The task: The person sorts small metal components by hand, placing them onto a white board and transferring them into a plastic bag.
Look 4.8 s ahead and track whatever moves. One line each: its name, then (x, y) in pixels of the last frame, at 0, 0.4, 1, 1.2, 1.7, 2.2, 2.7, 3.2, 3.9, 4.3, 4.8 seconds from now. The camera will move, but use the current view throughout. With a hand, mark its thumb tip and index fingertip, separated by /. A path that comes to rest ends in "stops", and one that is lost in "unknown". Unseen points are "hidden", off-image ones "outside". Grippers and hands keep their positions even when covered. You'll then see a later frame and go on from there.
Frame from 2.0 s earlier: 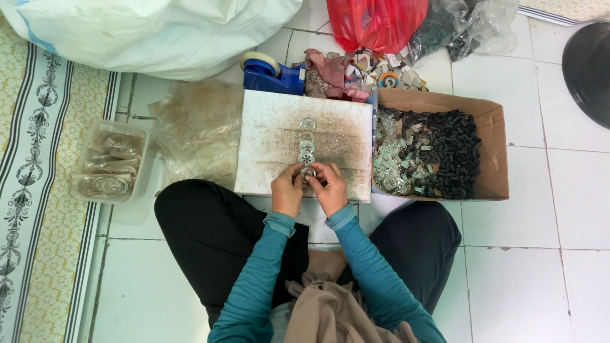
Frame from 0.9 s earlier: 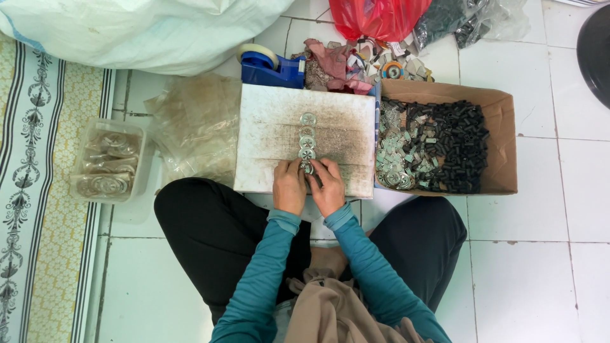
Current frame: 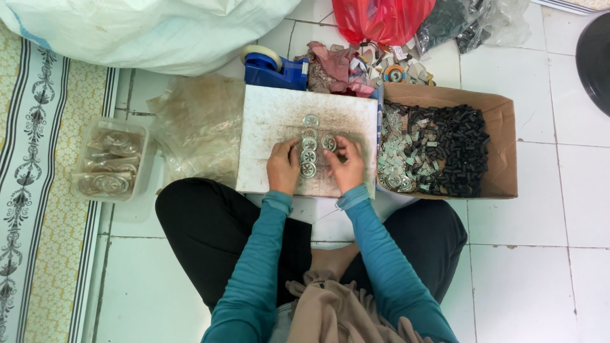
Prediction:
round silver metal disc: (328, 143) (316, 113) stops
left hand: (295, 147)/(298, 139) (295, 122)/(303, 110) (296, 125)/(303, 113) (289, 123)/(298, 112) (386, 135)/(401, 129) (395, 179)/(389, 168) (397, 176)/(394, 168) (403, 166)/(405, 159) (412, 166)/(412, 163) (422, 166)/(417, 163) (418, 164)/(414, 163)
right hand: (325, 152)/(336, 138) (312, 121)/(321, 103) (322, 116)/(323, 103) (334, 115)/(332, 106) (438, 147)/(438, 140) (413, 187)/(413, 177) (411, 179)/(407, 164) (422, 169)/(421, 158) (428, 165)/(424, 158) (434, 162)/(432, 155) (432, 161)/(432, 154)

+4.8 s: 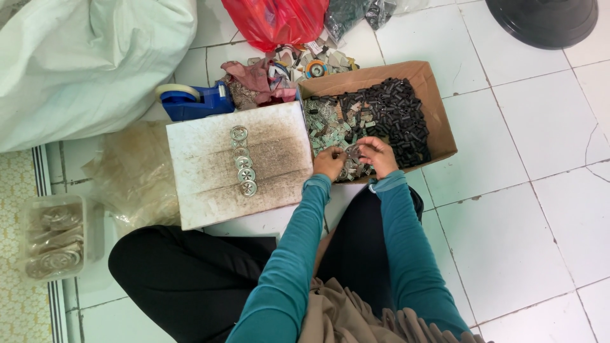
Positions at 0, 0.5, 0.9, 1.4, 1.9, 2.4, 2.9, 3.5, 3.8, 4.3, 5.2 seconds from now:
round silver metal disc: (351, 152) (342, 149) (264, 149) (251, 143) stops
round silver metal disc: hidden hidden hidden hidden hidden hidden hidden (319, 146) (258, 158) (258, 153) (256, 154)
left hand: (347, 154)/(346, 153) (335, 153)/(335, 145) (255, 151)/(251, 148) (241, 151)/(235, 144) (334, 161)/(335, 147) (339, 164)/(336, 155) (334, 167)/(335, 158) (309, 161)/(307, 140) (261, 188)/(254, 168) (252, 179)/(246, 164) (337, 166)/(332, 165)
right hand: (360, 147)/(359, 140) (346, 144)/(346, 140) (265, 145)/(261, 136) (248, 142)/(249, 133) (339, 137)/(337, 130) (339, 154)/(334, 148) (344, 158)/(336, 153) (322, 146)/(325, 137) (261, 159)/(259, 150) (258, 153)/(259, 145) (344, 162)/(341, 154)

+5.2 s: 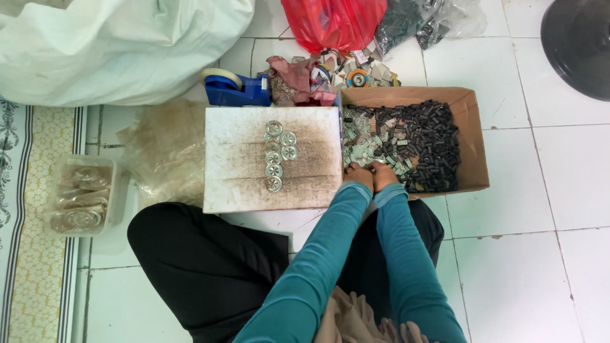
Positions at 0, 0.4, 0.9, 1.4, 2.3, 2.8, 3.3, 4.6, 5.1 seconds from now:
round silver metal disc: hidden hidden hidden (357, 171) (287, 162) stops
left hand: (364, 177)/(359, 175) (362, 179)/(360, 176) (362, 174)/(363, 166) (351, 175)/(356, 165) (286, 189)/(284, 170) (335, 181)/(338, 158) (366, 184)/(361, 173) (294, 186)/(295, 177) (278, 191)/(279, 181)
right hand: (369, 174)/(367, 165) (372, 175)/(367, 167) (373, 170)/(375, 167) (360, 171)/(361, 165) (284, 160)/(289, 152) (341, 145)/(343, 140) (367, 168)/(369, 164) (298, 177)/(300, 170) (289, 175)/(294, 169)

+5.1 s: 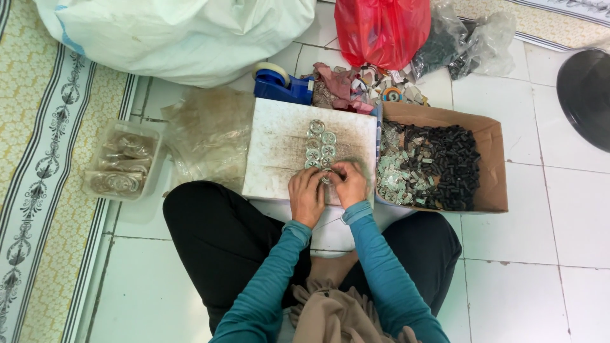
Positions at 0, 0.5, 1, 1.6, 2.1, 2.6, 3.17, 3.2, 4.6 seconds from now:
small clear plastic bag: hidden hidden (215, 147) (222, 158) (259, 179) (298, 176) (307, 192) (303, 192) (305, 177)
left hand: (321, 183)/(325, 173) (235, 163)/(238, 152) (212, 159)/(207, 145) (210, 150)/(202, 143) (263, 186)/(243, 167) (271, 172)/(267, 157) (300, 177)/(295, 158) (310, 190)/(306, 164) (290, 176)/(298, 149)
right hand: (328, 172)/(333, 166) (246, 159)/(243, 155) (233, 165)/(231, 157) (229, 164)/(230, 162) (264, 186)/(273, 186) (325, 192)/(325, 192) (325, 203)/(334, 209) (321, 205)/(332, 210) (326, 160)/(313, 165)

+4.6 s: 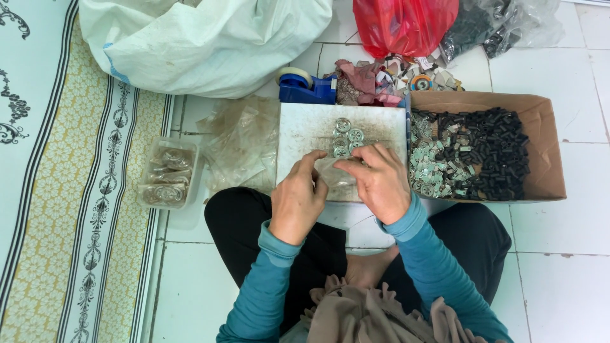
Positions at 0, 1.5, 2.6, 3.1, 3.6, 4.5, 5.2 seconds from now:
round silver metal disc: (340, 176) (340, 176) (340, 176) (340, 176) (340, 176) (358, 164) hidden
round silver metal disc: (342, 125) (359, 121) hidden hidden hidden hidden hidden
round silver metal disc: (357, 173) (357, 173) (356, 172) (358, 161) (361, 135) hidden hidden
small clear plastic bag: (333, 178) (328, 169) (328, 145) (333, 158) (328, 154) (332, 142) (340, 149)
left hand: (318, 179)/(323, 152) (314, 148)/(328, 135) (308, 139)/(322, 120) (317, 146)/(329, 130) (308, 144)/(320, 127) (305, 145)/(319, 117) (321, 143)/(333, 120)
right hand: (352, 161)/(340, 166) (366, 117)/(371, 110) (355, 176)/(361, 169) (360, 163)/(368, 156) (360, 134)/(366, 128) (353, 169)/(360, 162) (367, 135)/(369, 130)

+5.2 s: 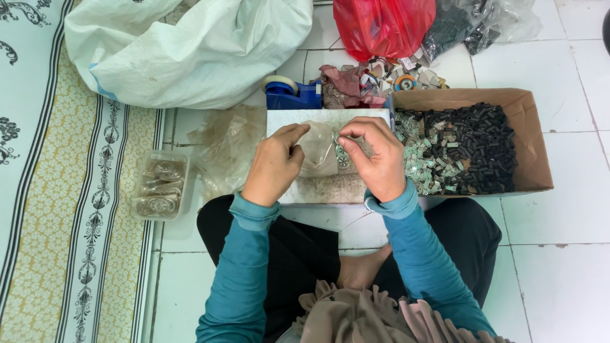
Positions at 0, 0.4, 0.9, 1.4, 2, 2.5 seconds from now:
round silver metal disc: (343, 161) (344, 162) (348, 159) (323, 141) hidden hidden
small clear plastic bag: (318, 152) (305, 143) (309, 144) (316, 156) (302, 151) (304, 148)
left hand: (298, 147)/(309, 124) (283, 140)/(293, 116) (284, 148)/(296, 118) (299, 150)/(308, 128) (283, 148)/(292, 125) (283, 148)/(292, 121)
right hand: (342, 137)/(342, 131) (344, 160)/(352, 152) (346, 164)/(352, 156) (335, 141)/(337, 132) (325, 169)/(337, 163) (331, 164)/(337, 157)

